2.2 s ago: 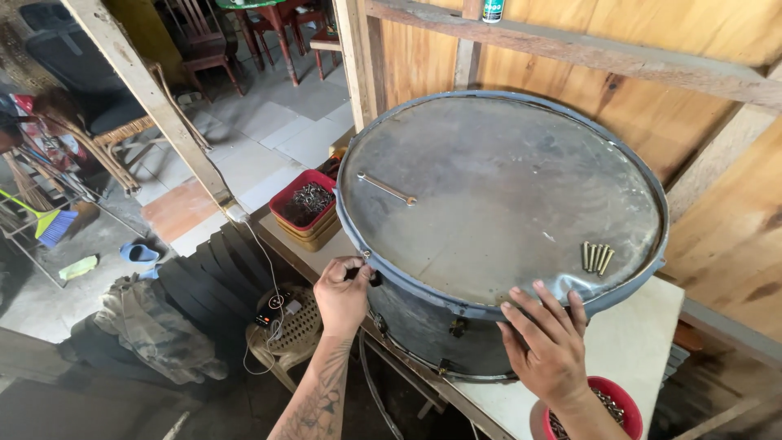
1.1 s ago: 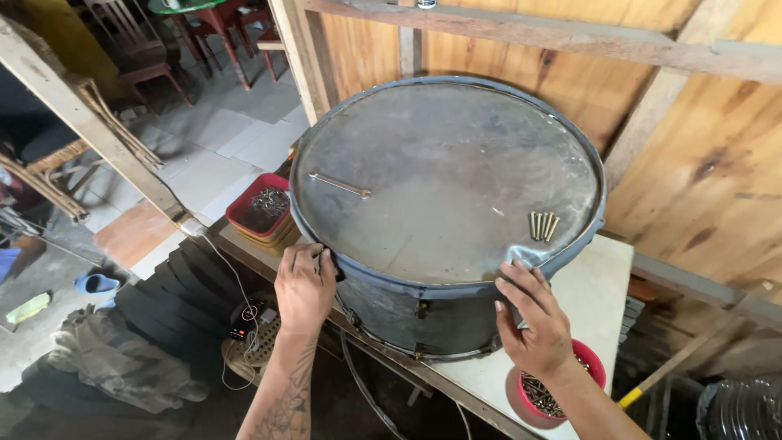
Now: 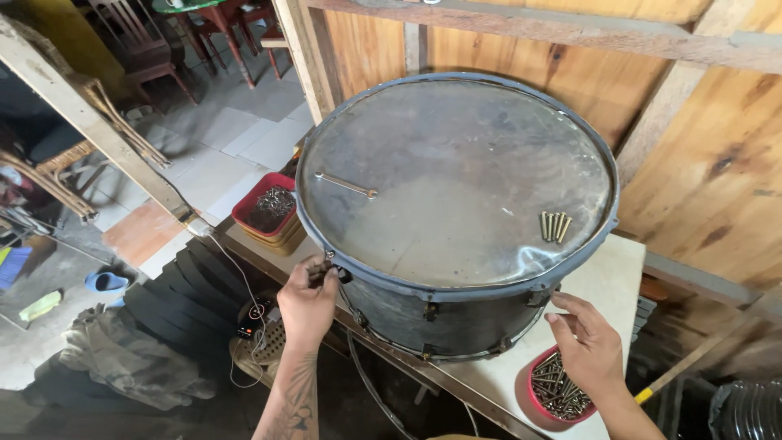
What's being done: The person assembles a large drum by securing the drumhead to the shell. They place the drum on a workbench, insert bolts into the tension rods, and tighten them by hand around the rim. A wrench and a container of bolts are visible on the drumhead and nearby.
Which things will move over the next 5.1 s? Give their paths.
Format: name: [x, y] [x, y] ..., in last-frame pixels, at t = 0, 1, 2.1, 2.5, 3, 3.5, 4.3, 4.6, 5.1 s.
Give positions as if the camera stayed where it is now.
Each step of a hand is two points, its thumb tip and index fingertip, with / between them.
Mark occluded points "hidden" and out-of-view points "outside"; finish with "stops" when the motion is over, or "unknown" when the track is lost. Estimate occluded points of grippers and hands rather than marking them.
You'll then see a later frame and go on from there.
large dark drum with blue rim: [455, 211] [455, 211] [455, 211] [455, 211] [434, 205] [431, 207] stops
single metal tension bolt: [329, 260] [324, 254] [316, 256] [270, 210] hidden hidden hidden hidden hidden
left hand: [330, 274]/[323, 259] [330, 254]/[323, 251] [330, 249]/[323, 246] [286, 207]/[283, 205] [310, 207]/[311, 205] [319, 217]/[305, 213] [308, 180]/[309, 178] [311, 172]/[312, 170] [311, 165]/[313, 162]
right hand: [551, 318]/[551, 302] [558, 329]/[559, 315] [560, 297]/[559, 287] [583, 291]/[583, 279] [553, 266]/[573, 262] [567, 245]/[572, 249] [496, 279]/[541, 299] [525, 253]/[567, 276] [526, 265]/[571, 284]

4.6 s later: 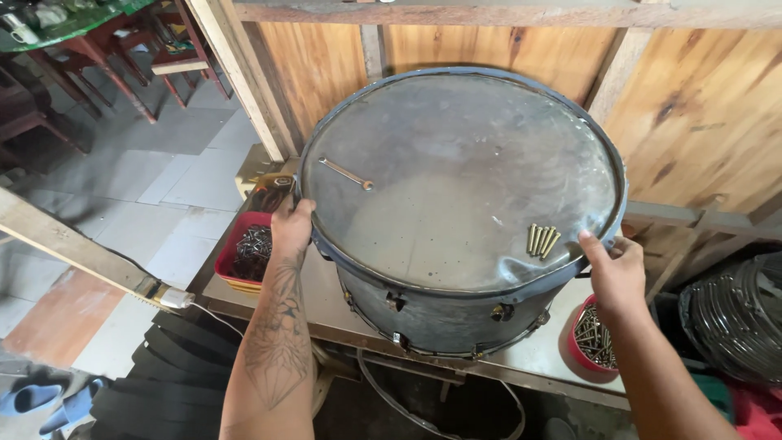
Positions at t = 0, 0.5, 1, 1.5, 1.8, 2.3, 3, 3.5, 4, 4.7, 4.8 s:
large dark drum with blue rim: [461, 210] [455, 209] [460, 208] [460, 209] [460, 209] [455, 212] [455, 207] [464, 206] [477, 204] stops
left hand: [314, 201]/[310, 199] [311, 194]/[308, 189] [310, 200]/[311, 196] [309, 198]/[314, 195] [306, 187]/[309, 191] [408, 322]/[388, 310] [438, 328]/[400, 307] [501, 346]/[435, 319] [444, 338]/[397, 299] [561, 307]/[532, 335] [557, 306]/[532, 334]
right hand: [576, 229]/[610, 240] [577, 240]/[613, 246] [585, 235]/[614, 240] [586, 233]/[615, 240] [585, 234]/[615, 240] [586, 239]/[611, 244] [630, 245]/[627, 232] [609, 211]/[603, 195] [608, 256]/[605, 239] [609, 263]/[608, 246] [608, 263]/[607, 248]

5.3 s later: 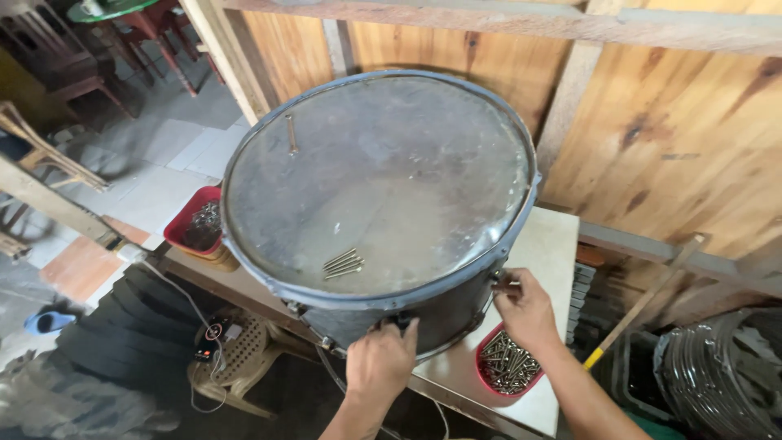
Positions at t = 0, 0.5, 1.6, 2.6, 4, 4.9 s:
large dark drum with blue rim: [380, 213] [377, 212] [363, 211] stops
left hand: [416, 324]/[394, 344] [338, 322]/[331, 336] [316, 328]/[304, 318] [263, 272]/[270, 293] [259, 266]/[265, 283] [261, 273]/[266, 284]
right hand: [497, 292]/[498, 279] [435, 340]/[443, 307] [477, 291]/[475, 274] [488, 220]/[500, 227] stops

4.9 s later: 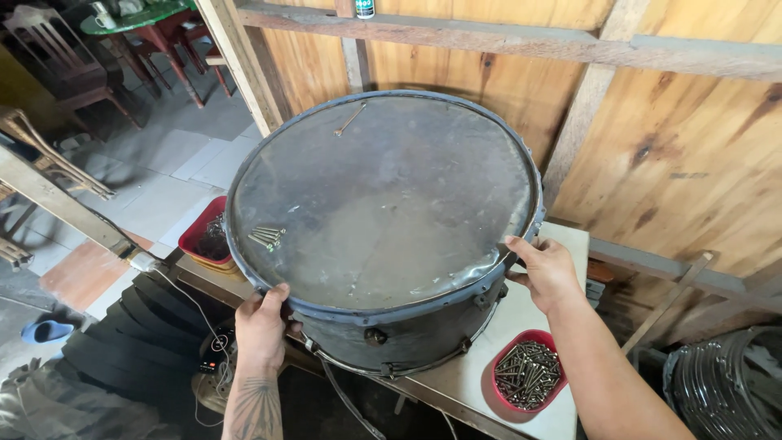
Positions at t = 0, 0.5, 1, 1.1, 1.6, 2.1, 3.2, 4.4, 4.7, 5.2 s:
large dark drum with blue rim: [384, 229] [383, 228] [387, 230] [389, 230] [393, 229] [396, 229] [395, 229] [388, 230] [389, 228] [401, 226]
left hand: [284, 285]/[288, 296] [282, 286]/[286, 295] [281, 283]/[288, 298] [281, 285]/[294, 299] [292, 307]/[304, 320] [299, 284]/[308, 308] [302, 290]/[308, 309] [299, 287]/[309, 309] [271, 316]/[261, 298] [339, 356]/[331, 327]
right hand: [508, 237]/[518, 244] [511, 237]/[517, 247] [510, 270]/[502, 273] [508, 275]/[501, 277] [519, 266]/[515, 271] [497, 242]/[509, 252] [498, 245]/[510, 250] [502, 245]/[519, 250] [466, 329]/[491, 295] [485, 300]/[522, 254]

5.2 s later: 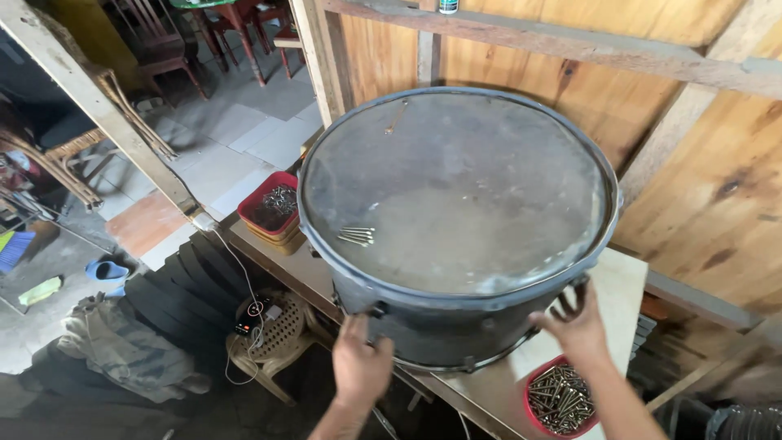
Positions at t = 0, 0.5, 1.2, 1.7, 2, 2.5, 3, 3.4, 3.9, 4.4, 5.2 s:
large dark drum with blue rim: [458, 224] [456, 214] [454, 213] [450, 213] [450, 214] [449, 214] [447, 213] [453, 227] [440, 246] [421, 248] [421, 248]
left hand: [378, 341]/[373, 312] [387, 317]/[393, 310] [328, 245]/[318, 218] [327, 247]/[317, 219] [328, 247]/[316, 220] [327, 248]/[317, 220] [336, 285]/[322, 245] [365, 325]/[364, 286] [377, 350]/[379, 308] [373, 326]/[380, 313] [444, 356]/[449, 333]
right hand: [533, 312]/[578, 272] [548, 306]/[559, 292] [484, 363]/[491, 331] [484, 365]/[483, 354] [484, 364]/[484, 352] [485, 365]/[486, 355] [499, 343]/[504, 328] [531, 323]/[555, 314] [492, 353]/[554, 316] [510, 331]/[539, 315] [534, 319]/[576, 306]

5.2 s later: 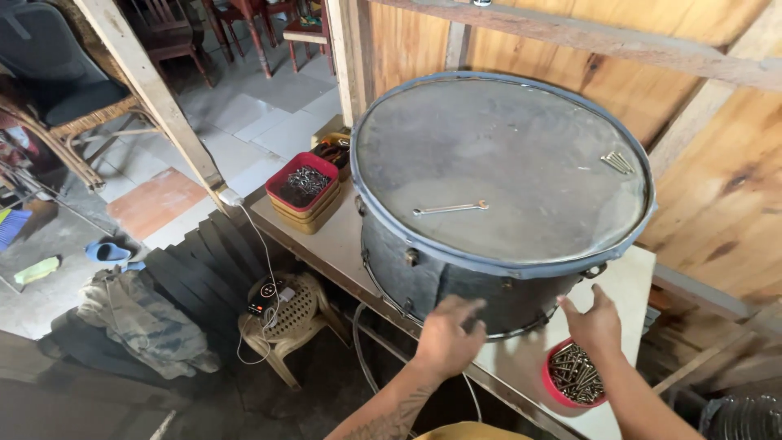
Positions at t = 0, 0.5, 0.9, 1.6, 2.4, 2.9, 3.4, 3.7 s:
large dark drum with blue rim: [500, 203] [505, 198] [501, 196] [480, 183] [460, 169] [469, 172] stops
left hand: [481, 322]/[485, 301] [417, 286]/[415, 256] [407, 226]/[391, 242] [348, 181]/[346, 190] [347, 135]/[345, 142] [364, 118]/[357, 126] [363, 120]/[359, 125] [334, 127]/[336, 135]
right hand: [559, 295]/[597, 285] [544, 309]/[566, 288] [642, 210]/[637, 221] [567, 256]/[588, 276] [496, 252]/[506, 249] [468, 253]/[479, 249] [477, 252]/[484, 247] [591, 265]/[606, 254]

